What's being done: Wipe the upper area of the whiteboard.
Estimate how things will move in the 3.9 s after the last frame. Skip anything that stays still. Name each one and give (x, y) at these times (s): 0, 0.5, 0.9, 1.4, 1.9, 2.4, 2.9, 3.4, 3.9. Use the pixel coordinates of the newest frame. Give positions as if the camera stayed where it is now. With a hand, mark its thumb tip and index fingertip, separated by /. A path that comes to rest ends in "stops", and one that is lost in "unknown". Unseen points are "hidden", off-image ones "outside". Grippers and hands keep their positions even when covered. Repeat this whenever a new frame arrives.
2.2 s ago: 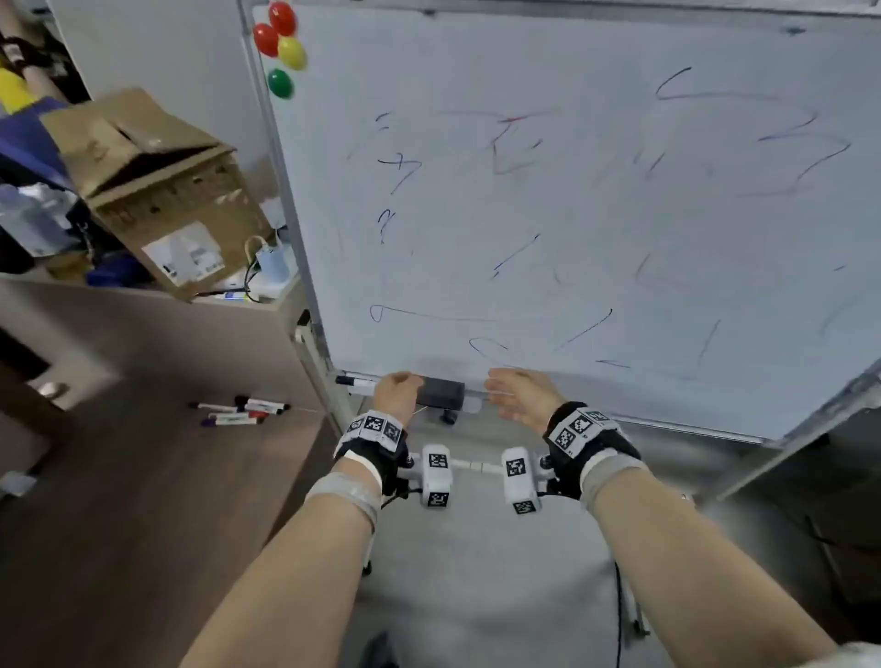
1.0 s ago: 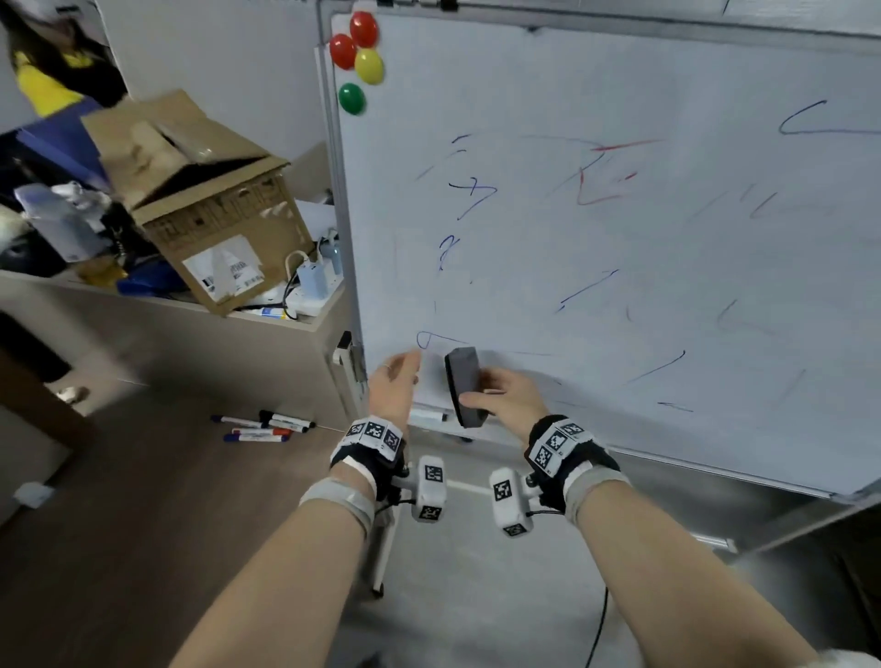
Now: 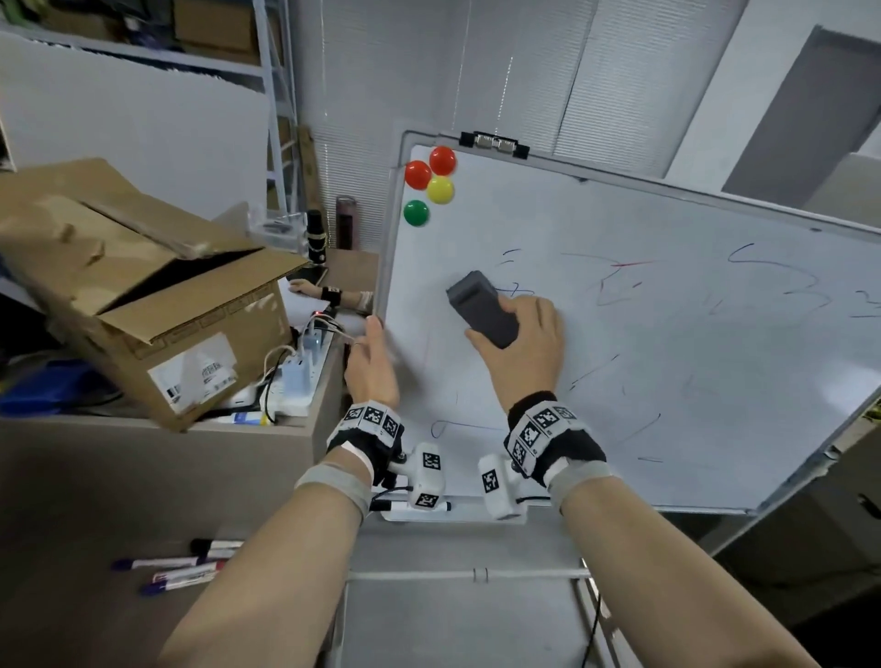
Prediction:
dark grey board eraser: (483, 309) (430, 369) (430, 408) (441, 448) (409, 447) (481, 390) (482, 350) (448, 324) (521, 259)
left hand: (371, 318)/(387, 333) (360, 347)/(364, 358) (361, 350)/(365, 355) (371, 367)/(383, 390) (366, 369)/(366, 379) (374, 327)/(389, 340) (368, 323)/(373, 330) (373, 266)/(387, 281) (377, 268)/(389, 282)
right hand: (471, 337)/(498, 312) (433, 395)/(443, 361) (435, 436)/(442, 404) (447, 477)/(452, 445) (419, 478)/(421, 443) (484, 410)/(499, 382) (483, 373)/(497, 340) (458, 348)/(457, 310) (519, 288)/(539, 253)

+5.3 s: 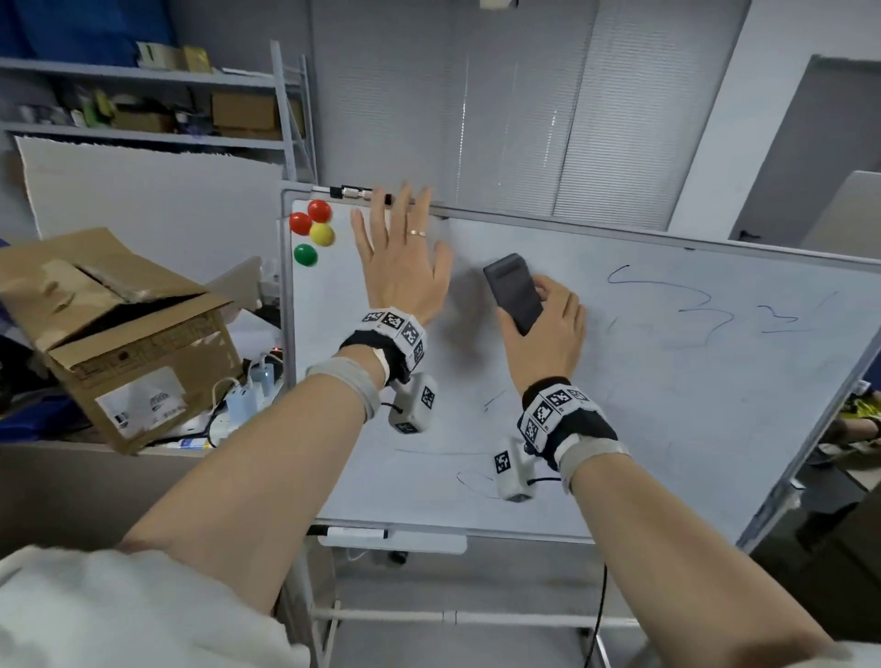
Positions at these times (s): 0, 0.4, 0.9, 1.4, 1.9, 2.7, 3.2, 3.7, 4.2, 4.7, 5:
dark grey board eraser: (513, 292) (464, 300) (508, 295) (461, 335) (497, 325) (544, 287) (561, 317) (631, 269) (651, 268) (628, 286) (581, 322)
left hand: (435, 247)/(419, 192) (404, 238)/(420, 197) (415, 235)/(424, 196) (418, 237)/(425, 200) (427, 239)/(428, 201) (492, 243)/(488, 208) (487, 238)/(487, 209) (572, 233)/(568, 219) (564, 234)/(560, 216) (554, 242)/(554, 217) (557, 241)/(553, 215)
right hand: (503, 313)/(534, 284) (454, 325)/(480, 294) (489, 310)/(525, 295) (468, 360)/(472, 324) (503, 352)/(510, 315) (548, 311)/(559, 276) (559, 334)/(578, 302) (629, 290)/(657, 257) (652, 287)/(673, 252) (627, 309)/(645, 277) (586, 345)/(592, 309)

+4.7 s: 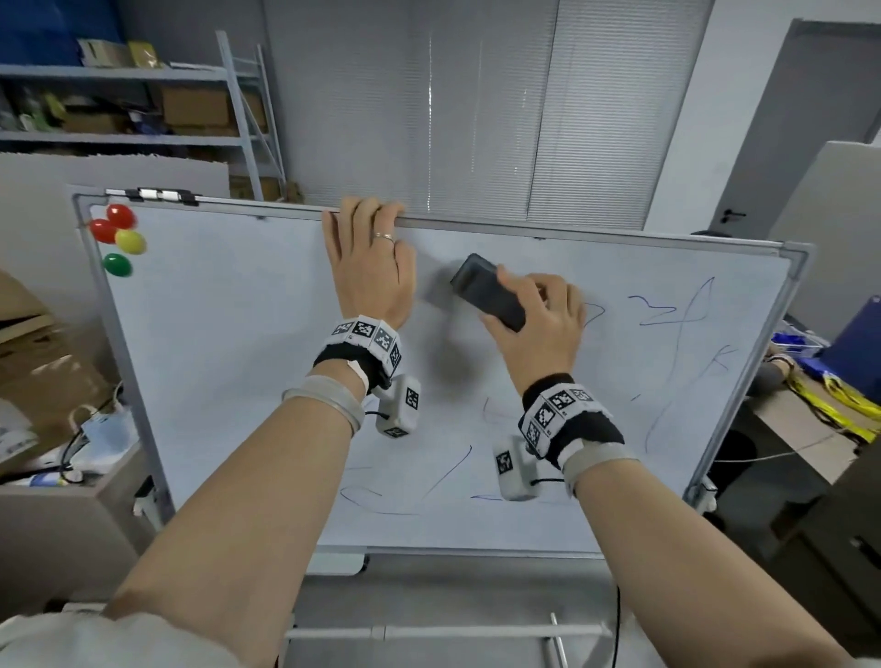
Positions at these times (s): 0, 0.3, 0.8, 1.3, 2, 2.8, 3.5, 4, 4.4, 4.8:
dark grey board eraser: (489, 291) (444, 333) (471, 315) (506, 352) (555, 293) (533, 314) (549, 332) (630, 310) (647, 304) (677, 307)
left hand: (393, 244)/(395, 214) (394, 243)/(394, 212) (403, 242)/(400, 216) (479, 221)/(487, 217) (484, 234)/(486, 220) (471, 232)/(473, 218) (475, 231)/(474, 216) (593, 238)/(593, 223) (597, 246)/(594, 229) (651, 245)/(643, 229)
right hand: (491, 316)/(504, 279) (453, 358)/(454, 318) (478, 341)/(484, 303) (516, 374)/(515, 334) (553, 314)/(577, 283) (523, 335)/(553, 312) (532, 353)/(564, 340) (619, 333)/(649, 313) (636, 327)/(668, 307) (669, 329)/(695, 304)

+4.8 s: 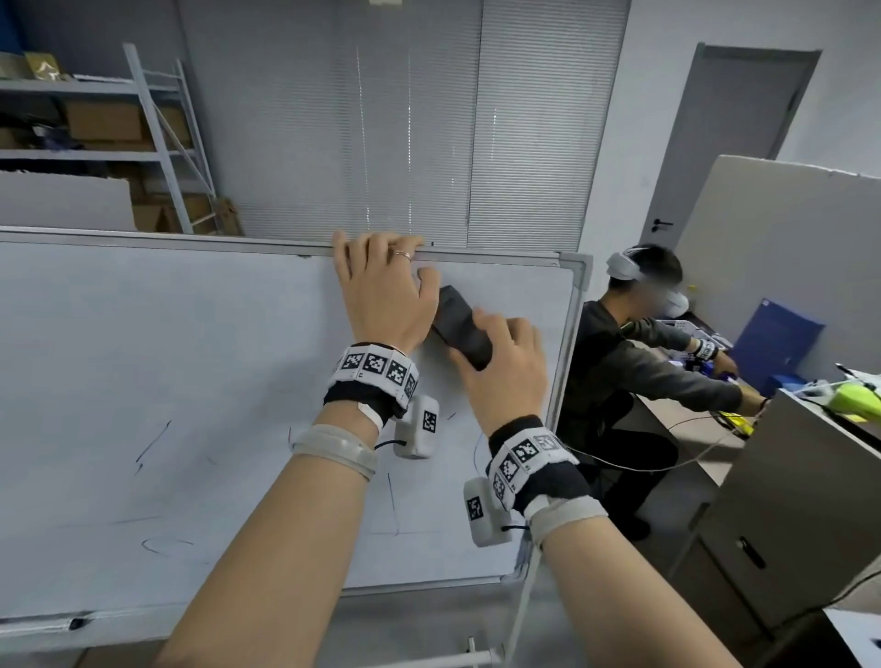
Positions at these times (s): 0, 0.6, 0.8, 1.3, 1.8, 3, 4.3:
dark grey board eraser: (461, 326) (501, 357) (520, 360) (505, 378) (474, 365) (476, 376) (486, 405)
left hand: (415, 263)/(417, 246) (414, 275)/(410, 244) (427, 272)/(412, 245) (454, 269)/(410, 243) (447, 275)/(408, 245) (431, 300)/(406, 244) (426, 325)/(406, 244)
right hand: (455, 350)/(478, 322) (479, 373)/(515, 366) (492, 371)/(527, 375) (482, 389)/(518, 390) (454, 378)/(492, 375) (453, 380)/(487, 389) (456, 410)/(488, 422)

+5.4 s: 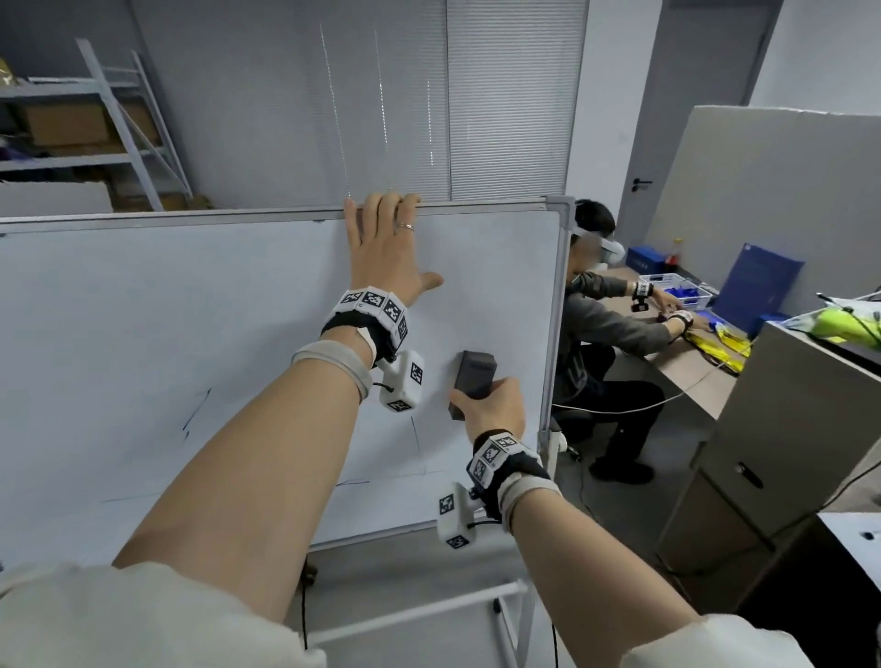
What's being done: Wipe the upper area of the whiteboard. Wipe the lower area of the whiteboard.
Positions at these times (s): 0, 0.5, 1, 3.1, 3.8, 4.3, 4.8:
dark grey board eraser: (472, 383) (489, 397) (489, 421) (494, 448) (493, 475) (474, 460) (459, 449)
left hand: (446, 278)/(412, 201) (376, 397)/(376, 382) (411, 549)/(409, 553) (442, 525)/(443, 526) (431, 510)/(433, 519) (431, 523)/(430, 522) (402, 521)/(407, 523)
right hand: (451, 392)/(484, 394) (474, 418)/(503, 409) (482, 441)/(507, 423) (502, 464)/(509, 440) (498, 497)/(507, 470) (480, 480)/(491, 456) (463, 469)/(474, 444)

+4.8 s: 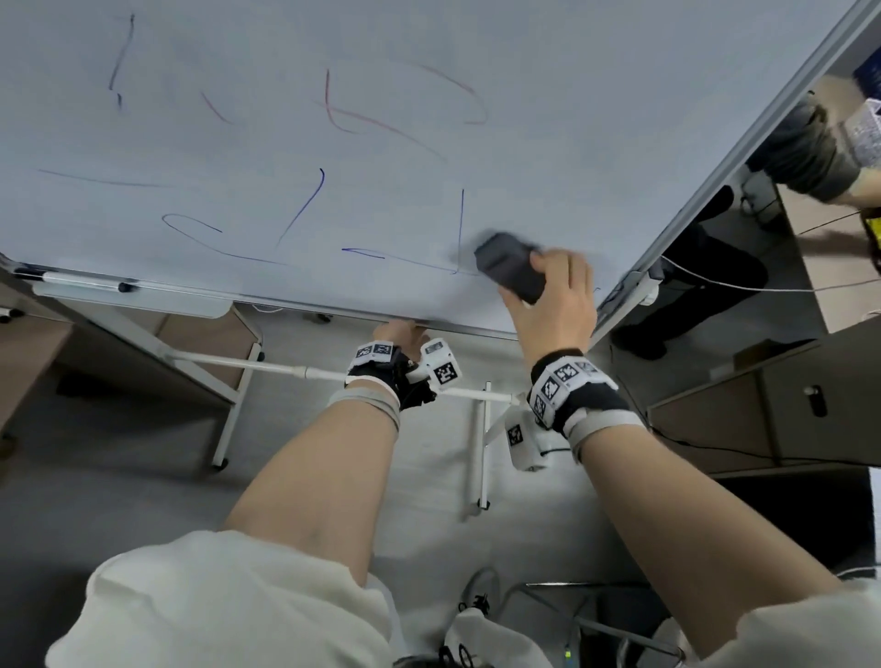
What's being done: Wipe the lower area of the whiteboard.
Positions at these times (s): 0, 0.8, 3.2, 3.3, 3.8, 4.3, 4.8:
dark grey board eraser: (511, 267) (595, 317) (468, 208) (446, 212) (505, 174) (385, 111) (366, 148)
left hand: (413, 321)/(418, 323) (413, 330)/(402, 342) unknown
right hand: (507, 294)/(534, 268) (572, 321)/(612, 330) (438, 214)/(481, 224) (415, 222)/(459, 226) (473, 187)/(523, 187) (364, 143)/(414, 102) (366, 183)/(387, 122)

